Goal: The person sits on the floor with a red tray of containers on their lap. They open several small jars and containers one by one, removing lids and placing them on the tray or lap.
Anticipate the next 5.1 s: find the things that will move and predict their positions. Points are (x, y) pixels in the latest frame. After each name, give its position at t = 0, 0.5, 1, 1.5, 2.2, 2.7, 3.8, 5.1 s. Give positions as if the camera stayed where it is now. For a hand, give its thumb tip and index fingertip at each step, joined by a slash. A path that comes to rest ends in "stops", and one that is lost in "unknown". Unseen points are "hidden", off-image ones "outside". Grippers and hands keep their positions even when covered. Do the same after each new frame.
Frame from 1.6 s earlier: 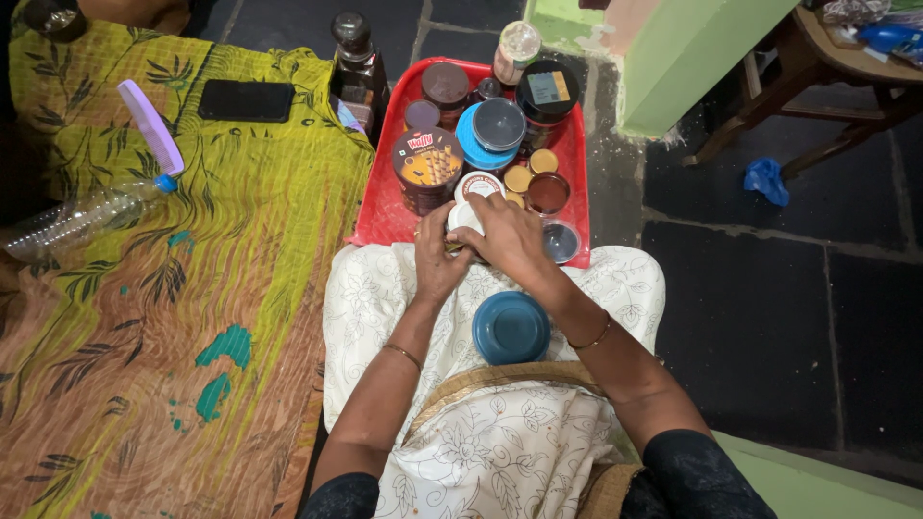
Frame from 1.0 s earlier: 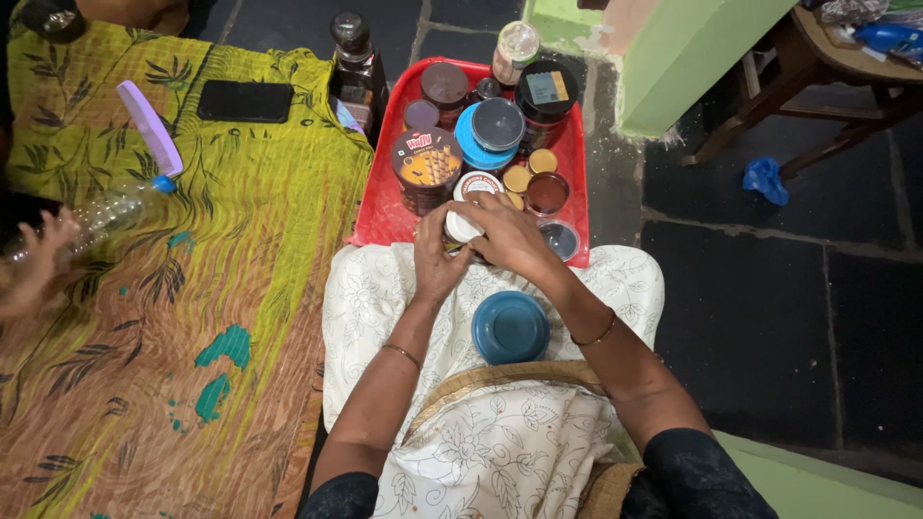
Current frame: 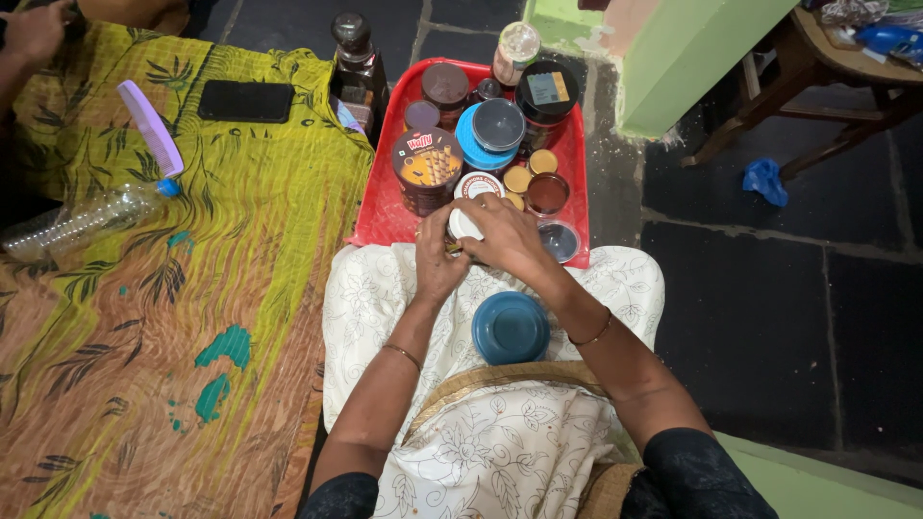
small white lid with yellow inside: (467, 223) (467, 224) (475, 217) (473, 208) (456, 214) (445, 213) (453, 208) (449, 206)
small glass jar: (457, 244) (459, 242) (457, 235) (455, 234) (450, 236) (442, 233) stops
left hand: (466, 242)/(452, 204) (468, 245)/(452, 205) (471, 243)/(449, 203) (469, 245)/(449, 202) (467, 237)/(440, 202) (467, 231)/(433, 199) (466, 232)/(434, 202) (463, 232)/(426, 204)
right hand: (465, 243)/(455, 201) (473, 243)/(452, 204) (476, 239)/(458, 200) (466, 232)/(487, 194) (449, 243)/(461, 195) (496, 203)/(526, 157) (537, 208)/(556, 185) (509, 204)/(523, 173)

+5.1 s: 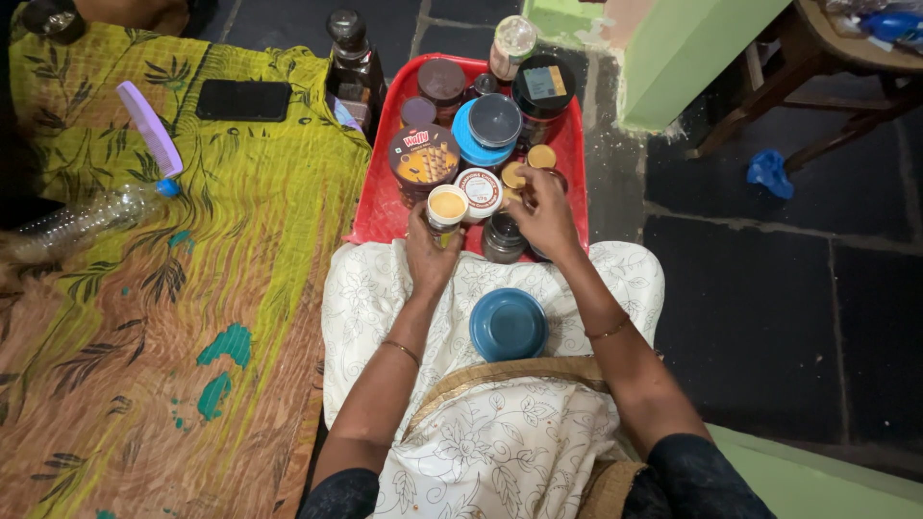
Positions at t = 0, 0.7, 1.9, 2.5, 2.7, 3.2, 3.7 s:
jar with red-ringed white lid: (477, 193) (479, 191) (476, 190) (481, 185) (483, 182) (495, 175) (516, 192)
left hand: (461, 230)/(424, 202) (452, 227)/(415, 202) (452, 229)/(411, 202) (445, 229)/(407, 202) (445, 229)/(404, 200) (446, 234)/(394, 204) (492, 256)/(442, 219)
right hand: (507, 202)/(520, 171) (462, 223)/(491, 168) (465, 217)/(486, 173) (466, 206)/(499, 166) (466, 203)/(500, 163) (475, 194)/(518, 154) (494, 216)/(543, 164)

